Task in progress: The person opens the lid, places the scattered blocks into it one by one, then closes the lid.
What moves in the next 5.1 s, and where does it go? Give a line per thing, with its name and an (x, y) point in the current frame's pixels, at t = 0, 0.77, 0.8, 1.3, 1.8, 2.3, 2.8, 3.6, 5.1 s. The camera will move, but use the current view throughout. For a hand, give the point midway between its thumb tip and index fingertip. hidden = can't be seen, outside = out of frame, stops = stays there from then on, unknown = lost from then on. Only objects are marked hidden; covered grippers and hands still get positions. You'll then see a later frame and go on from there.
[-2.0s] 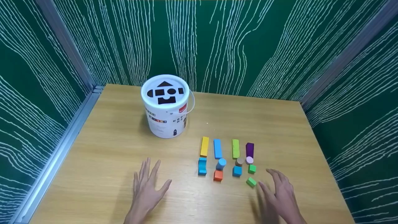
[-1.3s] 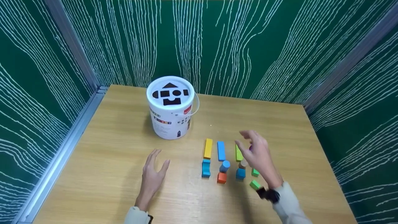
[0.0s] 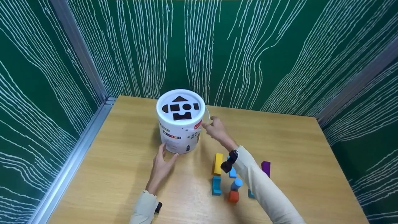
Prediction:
white toy bucket with handle: (180, 131) (180, 131) (180, 131) (180, 131) (179, 129) (180, 130) (176, 135) (172, 174) (169, 194)
white shape-sorter lid: (180, 107) (180, 107) (180, 107) (180, 108) (179, 107) (178, 108) (175, 111) (169, 146) (169, 170)
left hand: (180, 146) (181, 145) (181, 145) (181, 139) (181, 136) (182, 133) (178, 138) (170, 175) (165, 196)
right hand: (215, 118) (219, 112) (219, 112) (204, 101) (195, 101) (192, 101) (192, 105) (187, 147) (191, 180)

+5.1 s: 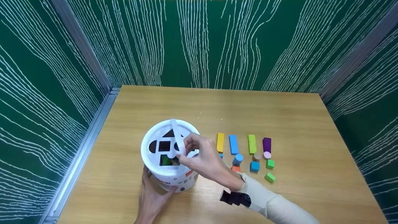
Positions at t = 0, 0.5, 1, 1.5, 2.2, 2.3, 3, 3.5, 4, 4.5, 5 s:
left hand: (169, 171) (162, 163) (161, 158) stops
right hand: (189, 151) (209, 143) (210, 153) (212, 156) (201, 158) (201, 159) (200, 158) (199, 160) (198, 163) stops

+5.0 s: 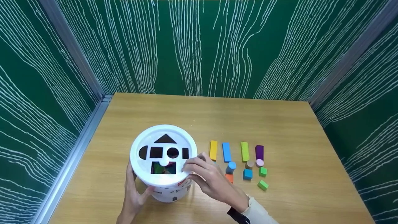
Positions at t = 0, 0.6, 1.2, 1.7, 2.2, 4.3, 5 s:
white shape-sorter lid: (164, 154) (171, 161) (192, 158) (221, 170) (244, 200) (302, 192) (299, 186)
right hand: (192, 172) (200, 181) (224, 184) (264, 180) (281, 183) (340, 206) (333, 201)

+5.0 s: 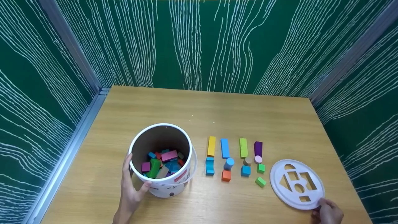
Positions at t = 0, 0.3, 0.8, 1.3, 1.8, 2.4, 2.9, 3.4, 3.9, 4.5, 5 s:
right hand: (331, 198) (331, 197) (330, 195) (326, 194) (312, 190) (292, 186) (281, 181) (272, 179) (267, 178) stops

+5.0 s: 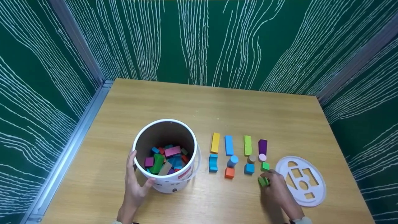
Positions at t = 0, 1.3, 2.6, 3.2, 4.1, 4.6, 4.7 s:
short light green block: (264, 182) (263, 174) (247, 163) (237, 156) (212, 148) (199, 143) (197, 142)
right hand: (271, 180) (271, 173) (254, 164) (241, 156) (217, 150) (203, 144) (201, 144)

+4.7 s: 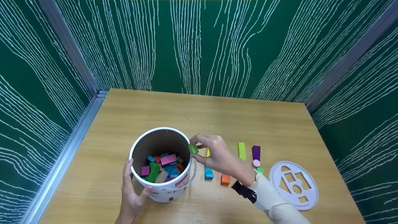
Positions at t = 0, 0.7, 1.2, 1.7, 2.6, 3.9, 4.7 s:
short light green block: (193, 149) (178, 154) (172, 158) (168, 162) hidden hidden hidden
right hand: (197, 150) (182, 157) (176, 163) (173, 164) (180, 162) (207, 158) (209, 163)

